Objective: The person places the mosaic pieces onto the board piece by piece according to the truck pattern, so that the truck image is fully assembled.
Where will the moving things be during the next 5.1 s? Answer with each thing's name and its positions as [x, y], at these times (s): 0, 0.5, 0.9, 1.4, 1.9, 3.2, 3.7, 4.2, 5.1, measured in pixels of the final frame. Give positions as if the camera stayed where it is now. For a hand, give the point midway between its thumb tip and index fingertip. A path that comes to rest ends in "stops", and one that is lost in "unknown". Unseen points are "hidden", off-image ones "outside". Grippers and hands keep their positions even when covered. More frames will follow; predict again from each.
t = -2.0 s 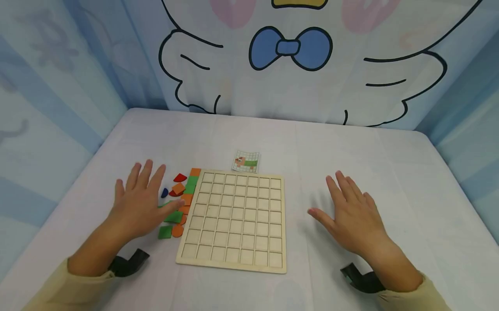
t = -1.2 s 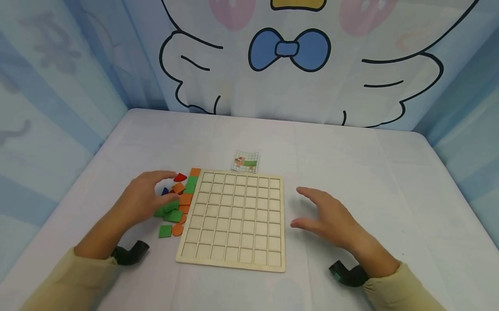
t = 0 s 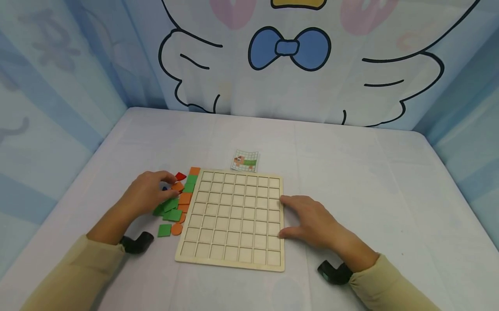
orange square tile: [178, 187] [177, 187] [177, 187] [178, 189] [185, 200] [194, 218] stops
left hand: [181, 188] [181, 187] [181, 187] [182, 188] [190, 201] [197, 218] [199, 220] stops

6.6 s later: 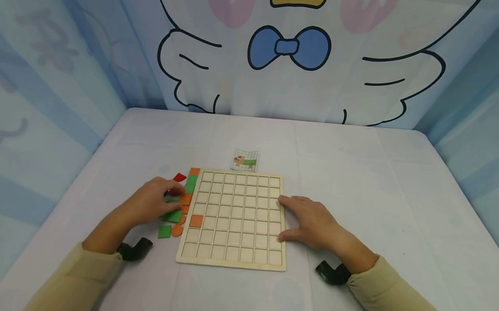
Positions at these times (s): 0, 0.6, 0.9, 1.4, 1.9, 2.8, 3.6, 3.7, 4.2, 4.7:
orange square tile: [186, 200] [186, 200] [186, 199] [185, 199] [191, 202] [203, 214] [209, 221] stops
left hand: [187, 201] [186, 200] [186, 200] [186, 199] [193, 202] [205, 215] [209, 220] stops

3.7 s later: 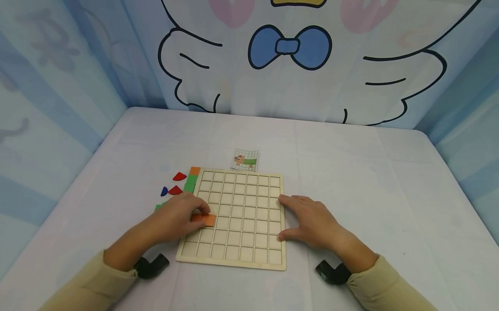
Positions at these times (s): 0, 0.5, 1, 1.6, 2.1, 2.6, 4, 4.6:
left hand: [210, 220] [210, 220] [211, 220] [205, 214] [193, 205] [188, 203] [186, 206] [186, 207]

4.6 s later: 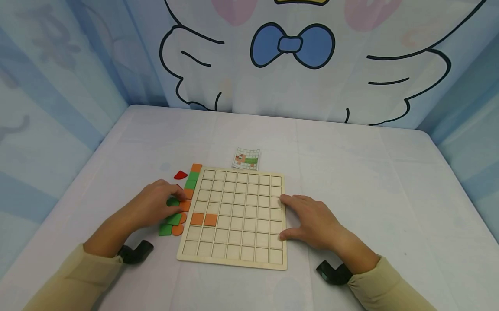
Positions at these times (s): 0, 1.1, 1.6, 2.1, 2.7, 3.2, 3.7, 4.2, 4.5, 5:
orange square tile: [185, 206] [185, 205] [190, 206] [198, 208] [210, 213] [218, 217] [222, 220] stops
left hand: [187, 206] [188, 205] [192, 207] [200, 208] [210, 213] [219, 217] [223, 220] stops

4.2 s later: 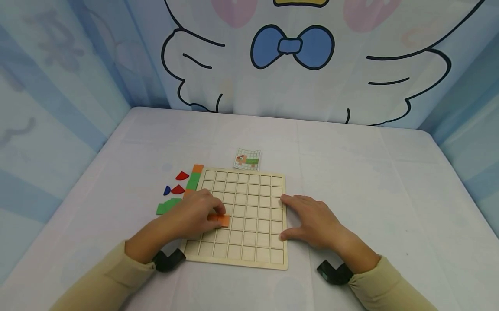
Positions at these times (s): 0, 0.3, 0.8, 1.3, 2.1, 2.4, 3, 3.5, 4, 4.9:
left hand: [225, 221] [225, 221] [224, 221] [224, 220] [209, 208] [198, 200] [191, 200] stops

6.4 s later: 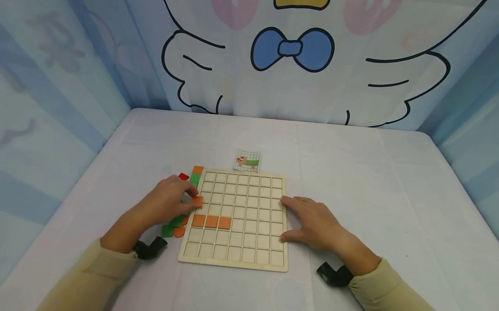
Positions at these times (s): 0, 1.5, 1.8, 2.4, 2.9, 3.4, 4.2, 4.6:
orange square tile: [197, 202] [223, 210] stops
left hand: [199, 202] [226, 209] [227, 209] [226, 209] [227, 209] [227, 209] [220, 201] [205, 195]

